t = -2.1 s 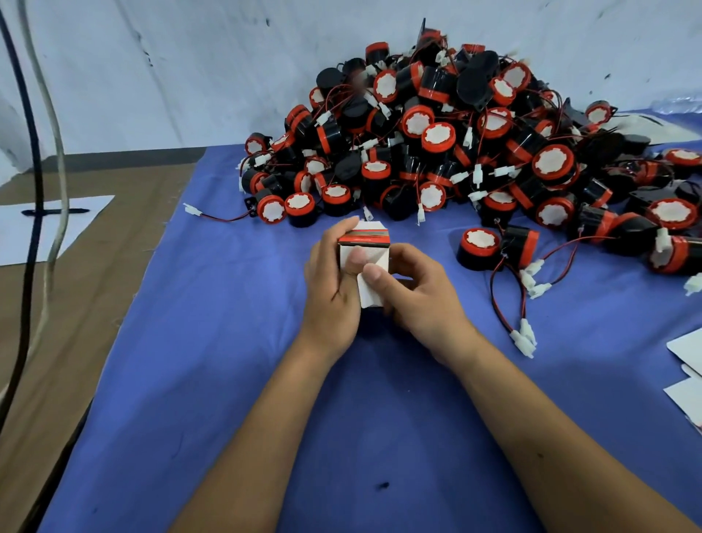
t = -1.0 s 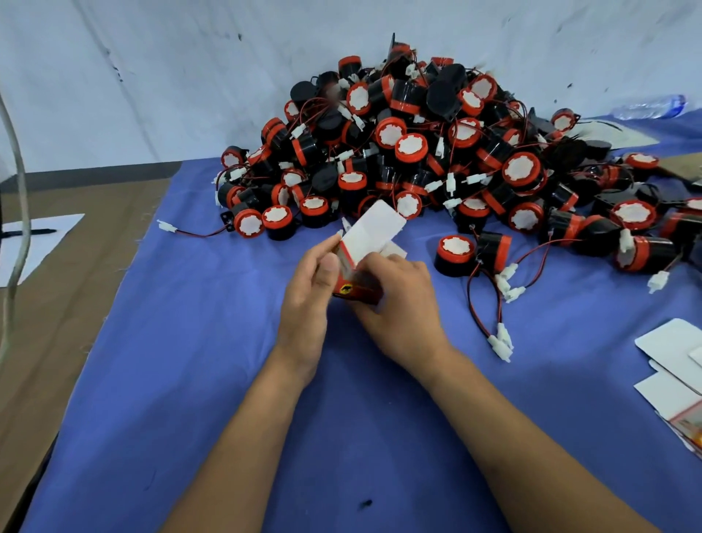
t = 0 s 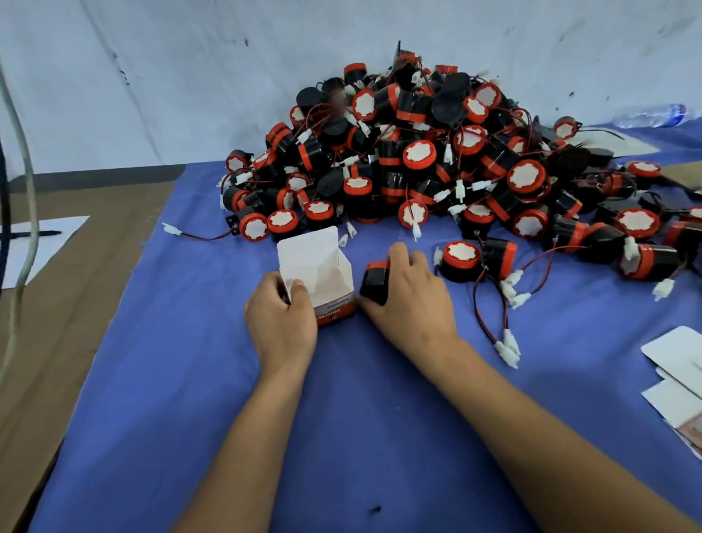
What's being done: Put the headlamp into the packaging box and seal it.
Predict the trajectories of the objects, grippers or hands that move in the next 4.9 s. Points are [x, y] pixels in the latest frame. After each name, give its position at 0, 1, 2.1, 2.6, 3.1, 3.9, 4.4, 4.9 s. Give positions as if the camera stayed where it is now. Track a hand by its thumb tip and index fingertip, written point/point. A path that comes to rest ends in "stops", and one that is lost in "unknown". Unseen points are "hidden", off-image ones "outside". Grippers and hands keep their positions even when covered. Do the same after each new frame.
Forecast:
small red and white packaging box: [321, 286] [332, 307] [340, 295] [331, 278] [351, 303] [350, 289] [350, 284] [352, 281]
black and red headlamp with wire: [377, 282] [337, 272] [347, 302] [349, 299] [351, 297] hidden hidden hidden
left hand: [289, 280]/[297, 288] [318, 273]/[325, 291] [335, 284]/[338, 287] [329, 289]/[333, 297] [340, 289]/[342, 276] [339, 289]/[348, 300] [351, 288]/[350, 293] [356, 288]/[356, 285]
right hand: [357, 295]/[390, 266] [328, 299]/[335, 257] [363, 277]/[364, 287] [343, 294]/[339, 294] [360, 253]/[369, 258] [365, 280]/[358, 272] [361, 275]/[353, 279] [371, 275]/[360, 283]

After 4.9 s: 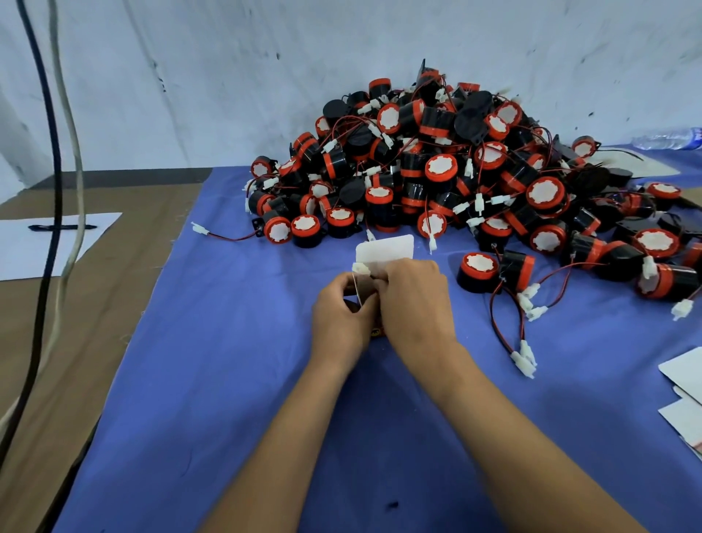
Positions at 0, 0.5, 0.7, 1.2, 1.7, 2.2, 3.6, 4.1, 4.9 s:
small red and white packaging box: [373, 286] [380, 256] [379, 259] [377, 283] [373, 272] [377, 273] [376, 314] stops
left hand: [376, 293]/[376, 289] [372, 293]/[378, 296] [372, 293]/[372, 300] [384, 322]/[384, 283] [380, 322]/[378, 296] [382, 321]/[382, 293] [353, 299]/[366, 294] [372, 333]/[377, 295] [373, 334]/[371, 281]
right hand: [392, 280]/[380, 288] [351, 258]/[370, 297] [366, 262]/[365, 292] [374, 291]/[361, 295] [378, 295]/[373, 309] [375, 303]/[372, 309] [381, 313]/[386, 310] [379, 326]/[380, 301] [375, 305]/[371, 281]

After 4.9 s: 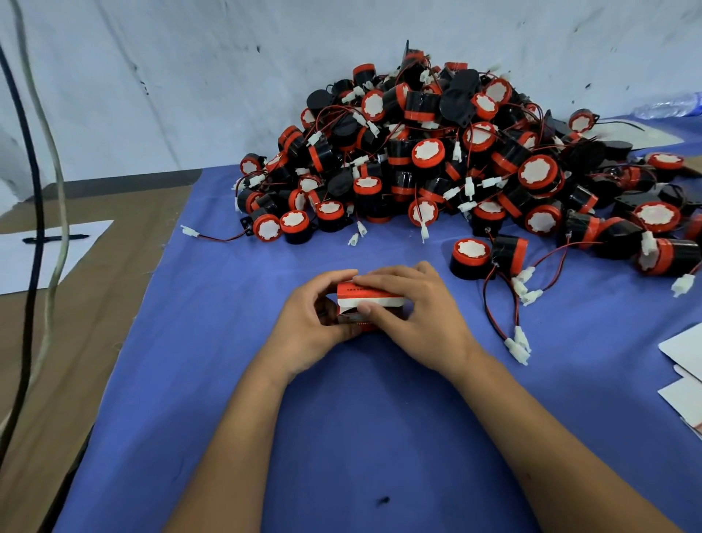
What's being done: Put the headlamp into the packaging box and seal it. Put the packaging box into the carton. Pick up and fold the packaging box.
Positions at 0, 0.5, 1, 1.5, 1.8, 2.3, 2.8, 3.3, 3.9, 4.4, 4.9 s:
small red and white packaging box: [366, 303] [363, 304] [365, 302] [369, 297] [371, 296] [360, 293] [358, 294] outside hidden hidden hidden
small red and white packaging box: [686, 376] [686, 376] [686, 376] [686, 376] [686, 376] [686, 376] [686, 376] [686, 376] [686, 376] [686, 376] [574, 308]
left hand: [363, 328]/[359, 274] [355, 330]/[348, 263] [346, 304]/[346, 284] [352, 303]/[342, 300] [358, 306]/[364, 285] [354, 309]/[356, 296] [351, 308]/[366, 300] outside outside outside/[687, 353] [563, 263]/[563, 266]
right hand: [362, 298]/[358, 274] [372, 302]/[367, 286] [388, 295]/[379, 285] [404, 295]/[382, 283] [399, 302]/[377, 284] [379, 308]/[374, 299] [377, 313]/[372, 294] outside outside outside [624, 354]/[675, 220]

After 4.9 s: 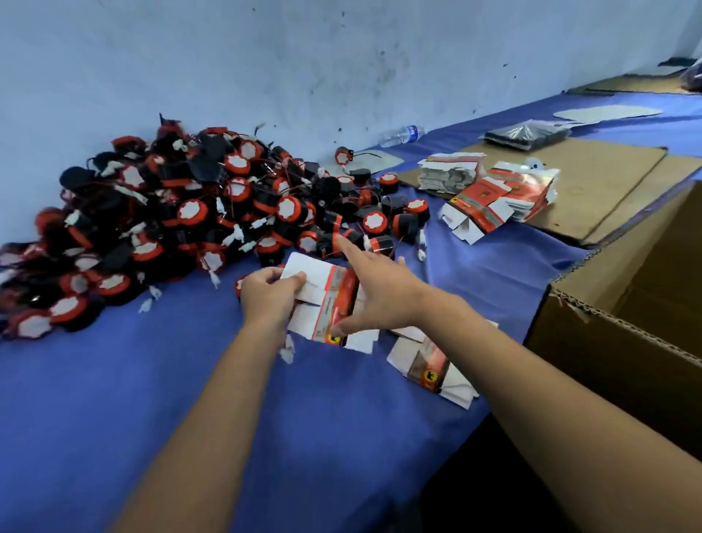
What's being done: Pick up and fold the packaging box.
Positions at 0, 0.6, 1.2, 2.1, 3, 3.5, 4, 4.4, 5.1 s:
small red and white packaging box: [332, 304] [139, 376] [155, 342] [128, 351] [114, 345] [142, 343] [176, 324] [160, 322] [155, 330]
left hand: [302, 277]/[299, 280] [7, 365]/[60, 356] [162, 376]/[78, 307] [28, 335]/[105, 322] [63, 334]/[82, 331] [77, 335]/[99, 309] [128, 343]/[121, 305] [113, 334]/[128, 313] [133, 338]/[128, 338]
right hand: [330, 332]/[339, 233] [139, 340]/[146, 324] [153, 339]/[129, 345] [120, 354]/[130, 319] [107, 359]/[111, 337] [111, 353]/[128, 336] [156, 329]/[154, 312] [138, 351]/[146, 327] [149, 358]/[143, 358]

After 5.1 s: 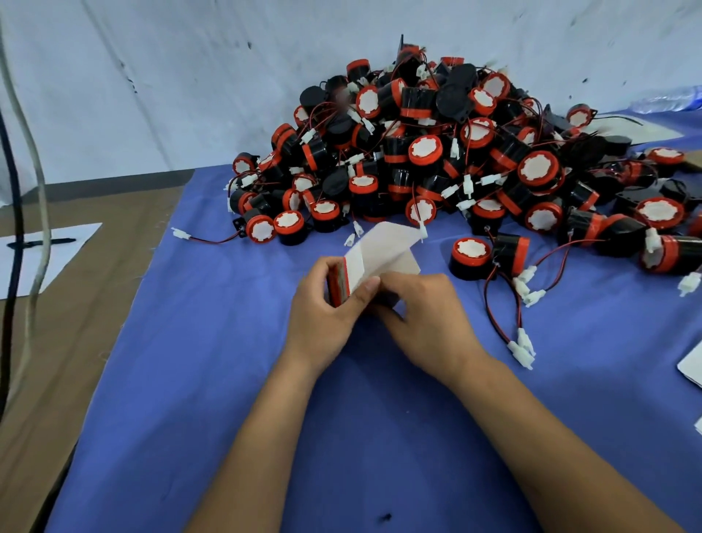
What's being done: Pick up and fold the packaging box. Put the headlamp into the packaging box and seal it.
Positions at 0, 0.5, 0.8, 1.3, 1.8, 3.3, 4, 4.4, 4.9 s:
small red and white packaging box: [371, 269] [302, 279] [274, 281] [266, 280] hidden [378, 278] [377, 292] [376, 284] [369, 270]
black and red headlamp with wire: [290, 225] [290, 225] [285, 221] [337, 291] [344, 276] [371, 296] [382, 298] [379, 296] hidden
left hand: [375, 275]/[357, 271] [269, 295]/[276, 296] [240, 303]/[248, 289] [236, 303]/[242, 290] [355, 301]/[357, 275] [371, 299]/[376, 286] [368, 295]/[379, 280] stops
right hand: [374, 300]/[369, 298] [358, 233]/[349, 235] [290, 245]/[283, 203] [332, 309]/[337, 273] [338, 306]/[347, 251] [391, 307]/[383, 305] [401, 279]/[398, 282] [395, 284]/[392, 285] [372, 281]/[372, 289]

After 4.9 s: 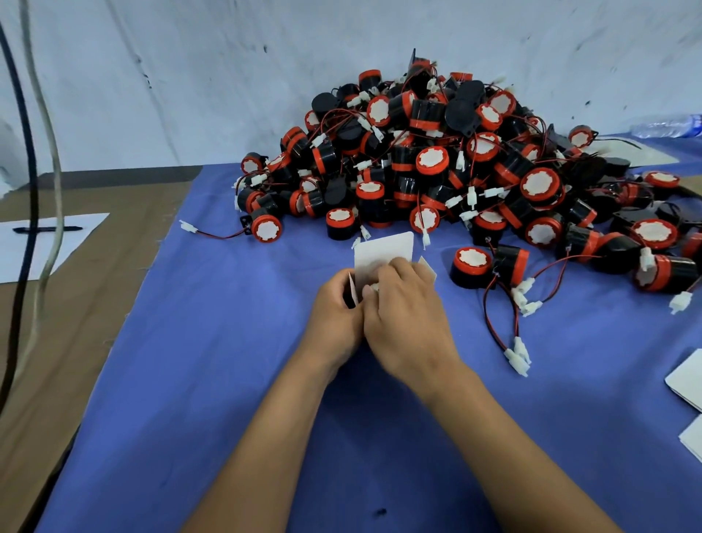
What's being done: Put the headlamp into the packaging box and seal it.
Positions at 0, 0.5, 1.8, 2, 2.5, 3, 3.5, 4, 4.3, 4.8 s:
small red and white packaging box: [373, 273] [376, 281] [379, 293] [378, 292] [381, 307] [376, 307] [375, 307] [371, 309] [367, 304] [368, 301]
left hand: [375, 294]/[379, 279] [372, 297]/[380, 289] [370, 319]/[367, 276] [355, 320]/[377, 279] [370, 295]/[373, 279] [372, 320]/[367, 302] [375, 324]/[369, 300] [359, 337]/[365, 278] [357, 334]/[363, 276] [356, 300]/[360, 277]
right hand: [376, 283]/[376, 291] [368, 289]/[365, 294] [410, 267]/[393, 278] [394, 275]/[387, 283] [391, 296]/[378, 274] [381, 328]/[373, 292] [378, 326]/[373, 296] [384, 288]/[377, 277] [380, 300]/[372, 280] [387, 297]/[380, 282]

